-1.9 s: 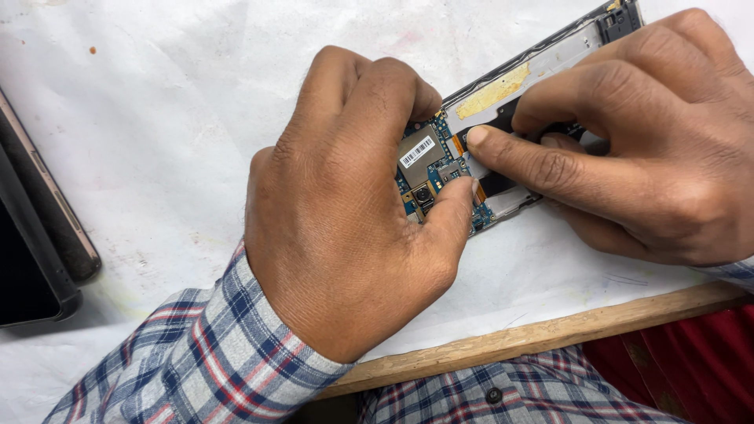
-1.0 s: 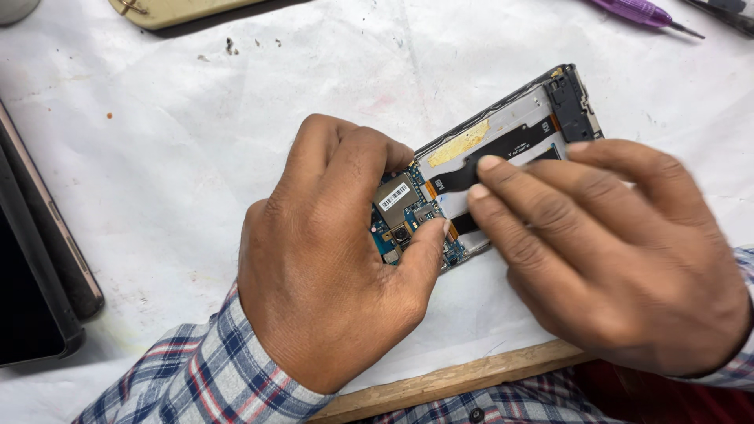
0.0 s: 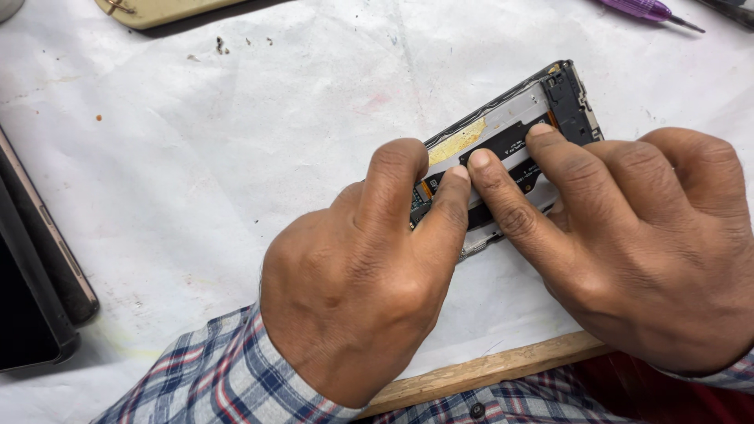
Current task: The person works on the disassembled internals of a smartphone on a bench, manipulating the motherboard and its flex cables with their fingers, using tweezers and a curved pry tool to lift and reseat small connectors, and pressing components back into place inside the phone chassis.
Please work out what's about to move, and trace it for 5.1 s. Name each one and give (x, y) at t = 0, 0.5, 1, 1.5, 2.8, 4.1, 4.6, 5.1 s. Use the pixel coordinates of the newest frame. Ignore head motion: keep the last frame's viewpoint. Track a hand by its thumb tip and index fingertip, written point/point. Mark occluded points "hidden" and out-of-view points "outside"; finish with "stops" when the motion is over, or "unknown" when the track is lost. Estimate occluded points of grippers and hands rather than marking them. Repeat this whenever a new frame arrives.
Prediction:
opened smartphone chassis with blue motherboard: (478, 179) (472, 178) (476, 179) (477, 178) (481, 176) (486, 166) (494, 189) (431, 87)
left hand: (444, 212)/(449, 169) (440, 201)/(436, 169) (429, 187)/(410, 153) (376, 153)/(365, 101) (424, 282)/(436, 112) (431, 246)/(425, 109) (453, 229)/(441, 166) (437, 181)/(403, 104)
right hand: (524, 199)/(493, 163) (552, 172)/(524, 132) (497, 204)/(537, 137) (550, 156)/(582, 85) (519, 245)/(492, 105) (521, 227)/(486, 123) (523, 232)/(485, 174) (573, 126)/(592, 61)

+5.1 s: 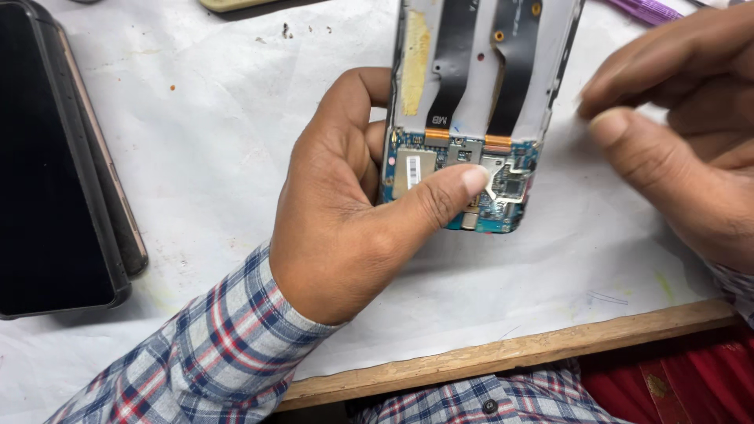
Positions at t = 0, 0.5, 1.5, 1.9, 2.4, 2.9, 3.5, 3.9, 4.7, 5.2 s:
opened smartphone chassis with blue motherboard: (475, 80) (479, 105) (478, 116) (468, 104) (482, 119) (479, 116) (493, 128) (496, 128) (494, 128) (457, 109)
left hand: (467, 171)/(438, 99) (494, 201)/(454, 127) (493, 198)/(462, 125) (495, 194)/(460, 110) (495, 209)/(462, 134) (493, 207)/(461, 131) (491, 220)/(461, 140) (500, 218)/(470, 129) (504, 217)/(471, 129) (458, 216)/(441, 89)
right hand: (597, 132)/(620, 71) (556, 182)/(570, 143) (554, 170)/(548, 166) (564, 174)/(569, 142) (561, 183)/(571, 153) (555, 211)/(550, 181) (553, 196)/(570, 179) (564, 185)/(573, 166) (558, 186)/(571, 165) (673, 89)/(693, 64)

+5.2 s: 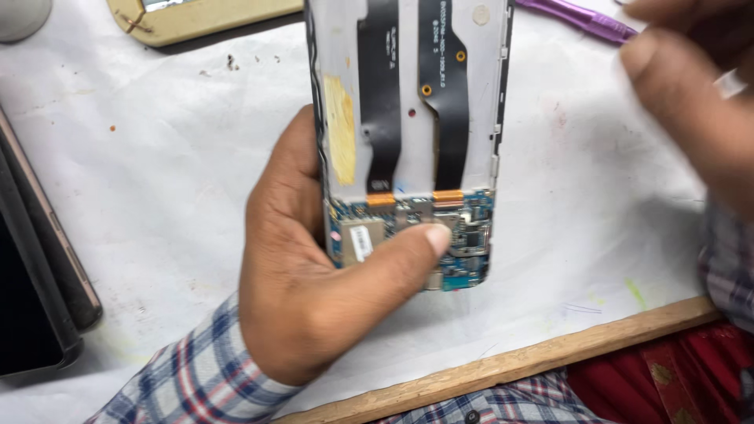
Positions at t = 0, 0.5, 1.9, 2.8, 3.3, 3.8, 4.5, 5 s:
opened smartphone chassis with blue motherboard: (411, 133) (414, 123) (404, 97) (417, 101) (422, 108) (425, 110) (429, 115) (431, 118)
curved metal tweezers with black grip: hidden (694, 10) (679, 20) (548, 160) (544, 167) stops
left hand: (426, 236)/(400, 109) (410, 227)/(404, 115) (394, 204)/(392, 88) (392, 208)/(366, 54) (394, 209)/(373, 59) (396, 214)/(376, 61) (407, 208)/(373, 50) (406, 211)/(365, 69)
right hand: (630, 91)/(646, 67) (653, 55)/(669, 35) (710, 8)/(671, 44) (540, 169)/(532, 173) (535, 176)/(531, 178) stops

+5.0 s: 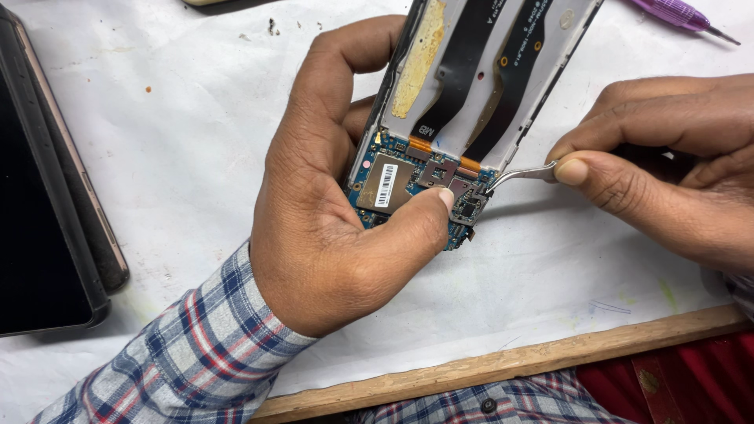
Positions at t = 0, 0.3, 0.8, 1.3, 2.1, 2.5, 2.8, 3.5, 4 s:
curved metal tweezers with black grip: (569, 165) (569, 165) (569, 164) (571, 165) (602, 149) (587, 157) (582, 159) (577, 165) (577, 165)
right hand: (562, 175)/(560, 178) (562, 171)/(562, 177) (559, 170)/(560, 176) (562, 169)/(562, 175) (591, 175)/(580, 159) (583, 183)/(566, 158) (571, 175)/(570, 166) (564, 176)/(568, 173) (563, 176)/(568, 173)

